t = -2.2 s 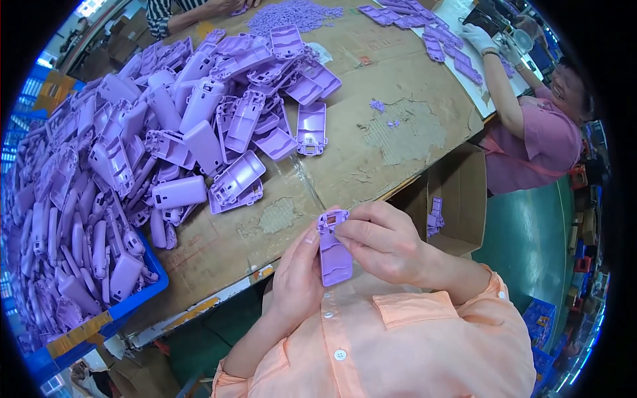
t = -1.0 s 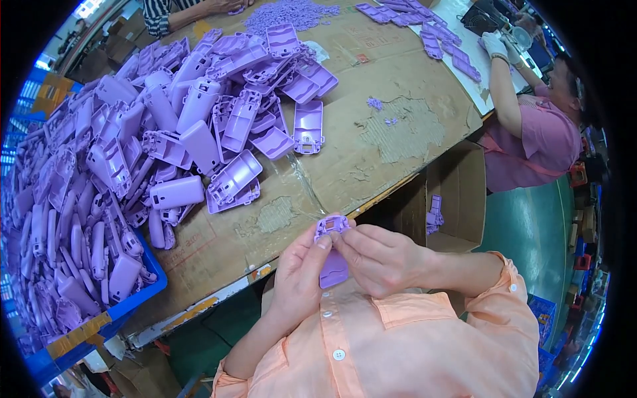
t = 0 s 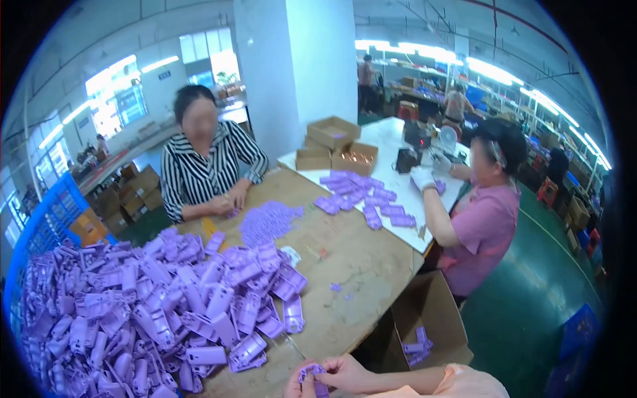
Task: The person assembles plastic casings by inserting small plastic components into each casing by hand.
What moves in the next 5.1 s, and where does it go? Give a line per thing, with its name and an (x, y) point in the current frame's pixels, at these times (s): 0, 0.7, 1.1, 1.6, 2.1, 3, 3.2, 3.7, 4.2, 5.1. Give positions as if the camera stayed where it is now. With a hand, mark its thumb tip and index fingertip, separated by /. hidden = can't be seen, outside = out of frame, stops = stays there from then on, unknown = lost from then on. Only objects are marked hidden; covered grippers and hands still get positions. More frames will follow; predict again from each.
purple plastic casing: (315, 381) (311, 384) (300, 377) (294, 375) (303, 380) (315, 357) (333, 327) (369, 236) (394, 214) (394, 214)
left hand: (307, 375)/(312, 366) (306, 377)/(312, 368) (304, 380)/(309, 369) (298, 379)/(302, 369) (305, 379)/(310, 369) (305, 379)/(300, 365) (300, 376)/(293, 362) (285, 370)/(281, 362) stops
right hand: (314, 377)/(310, 379) (310, 378)/(309, 380) (304, 379)/(298, 378) (300, 380)/(294, 378) (305, 379)/(299, 380) (318, 358)/(310, 356) (340, 326)/(335, 325) (373, 243)/(372, 240) (350, 282)/(351, 286) (347, 289)/(348, 290)

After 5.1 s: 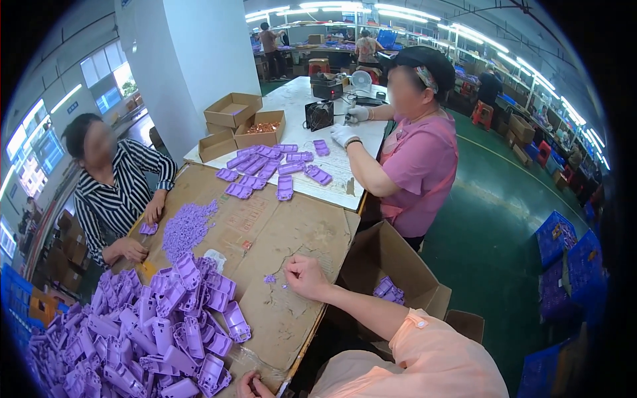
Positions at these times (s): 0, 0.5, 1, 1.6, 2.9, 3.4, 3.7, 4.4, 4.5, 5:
left hand: (257, 380)/(254, 373) (257, 381)/(255, 374) (254, 378)/(257, 375) outside outside (232, 344)/(221, 336) (215, 370)/(205, 361) outside unknown
right hand: (288, 272)/(290, 274) (289, 272)/(292, 274) (306, 261)/(313, 265) (305, 262)/(313, 264) (286, 309)/(297, 310) (263, 363)/(268, 362) (260, 360)/(266, 359) (273, 357)/(277, 358) (268, 354)/(273, 356) (267, 355)/(273, 355)

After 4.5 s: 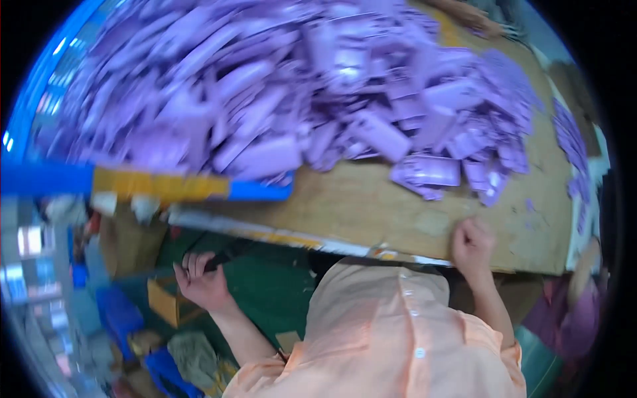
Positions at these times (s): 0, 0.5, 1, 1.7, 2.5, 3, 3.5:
black bag with strap: (239, 254) (247, 384) (188, 300) (177, 393) outside outside outside
left hand: (174, 268)/(186, 270) outside/(93, 357) (128, 385)/(129, 374) outside outside outside outside
right hand: (460, 227)/(460, 234) (457, 226)/(460, 234) (449, 238)/(452, 237) (271, 267)/(274, 252) (199, 278)/(203, 272) (216, 312)/(215, 309) outside

